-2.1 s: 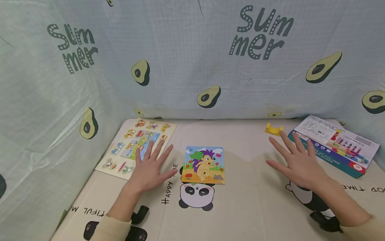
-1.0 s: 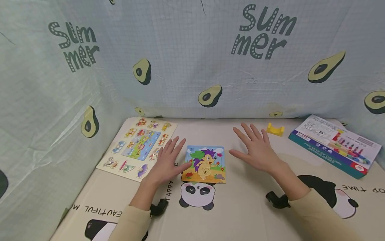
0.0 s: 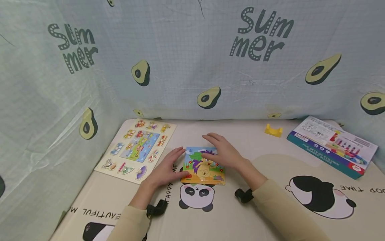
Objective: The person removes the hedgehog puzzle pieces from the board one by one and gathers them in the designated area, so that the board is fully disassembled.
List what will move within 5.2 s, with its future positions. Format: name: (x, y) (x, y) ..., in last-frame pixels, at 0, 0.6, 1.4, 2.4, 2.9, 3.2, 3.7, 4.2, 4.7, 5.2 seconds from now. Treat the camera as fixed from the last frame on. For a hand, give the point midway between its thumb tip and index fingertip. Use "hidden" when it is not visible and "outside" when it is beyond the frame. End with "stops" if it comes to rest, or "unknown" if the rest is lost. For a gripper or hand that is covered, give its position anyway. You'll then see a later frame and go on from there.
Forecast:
blue sky and green leaf puzzle piece: (193, 153) (193, 153) (193, 153) (193, 153) (192, 152) (192, 152) (199, 148) (215, 147) (226, 146) (232, 147)
right hand: (199, 146) (193, 150) (188, 154) (188, 153) (188, 150) (188, 149) (195, 146) (210, 145) (222, 143) (227, 144)

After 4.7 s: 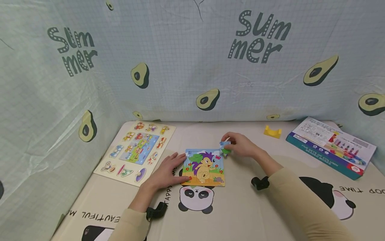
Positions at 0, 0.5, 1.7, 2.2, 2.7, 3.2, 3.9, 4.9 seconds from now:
right hand: (221, 145) (226, 146) (226, 151) (227, 151) (225, 148) (216, 147) (202, 153) (199, 157)

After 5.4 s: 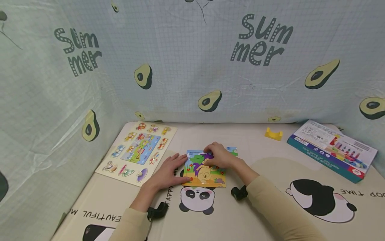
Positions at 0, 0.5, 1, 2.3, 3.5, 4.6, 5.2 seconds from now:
purple hedgehog spikes puzzle piece: (206, 156) (205, 156) (205, 156) (204, 155) (228, 152) (244, 152) (245, 151)
right hand: (201, 158) (200, 157) (200, 156) (203, 150) (227, 148) (243, 148) (243, 148)

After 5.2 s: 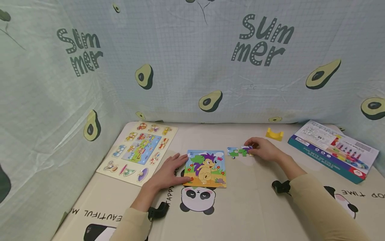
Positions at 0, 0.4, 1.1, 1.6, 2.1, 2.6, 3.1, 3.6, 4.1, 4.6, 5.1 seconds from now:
right hand: (244, 149) (244, 150) (244, 151) (243, 148) (233, 146) (221, 148) (214, 153) (211, 156) (211, 158) (211, 155) (211, 150)

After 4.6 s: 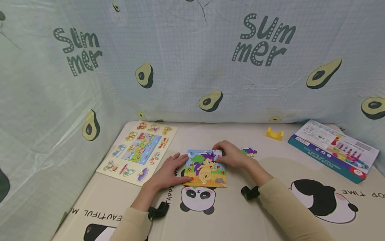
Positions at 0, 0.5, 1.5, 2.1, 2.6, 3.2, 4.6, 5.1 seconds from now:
sky and pink butterfly puzzle piece: (217, 155) (216, 155) (252, 150) (263, 152) (262, 153) (262, 153) hidden (262, 153)
right hand: (211, 154) (211, 150) (248, 145) (257, 148) (258, 148) (257, 152) (218, 145) (201, 152)

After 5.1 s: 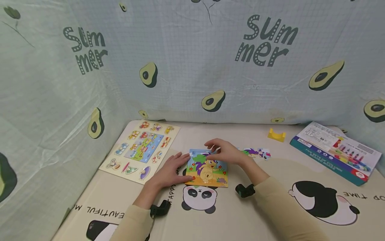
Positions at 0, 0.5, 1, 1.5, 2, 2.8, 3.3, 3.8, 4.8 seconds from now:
red flowers and grass puzzle piece: (195, 167) (195, 167) (195, 167) (194, 166) (194, 166) (194, 165) (194, 165) (204, 161) (235, 162)
right hand: (203, 152) (196, 160) (194, 163) (194, 165) (194, 163) (194, 162) (194, 161) (204, 156) (235, 159)

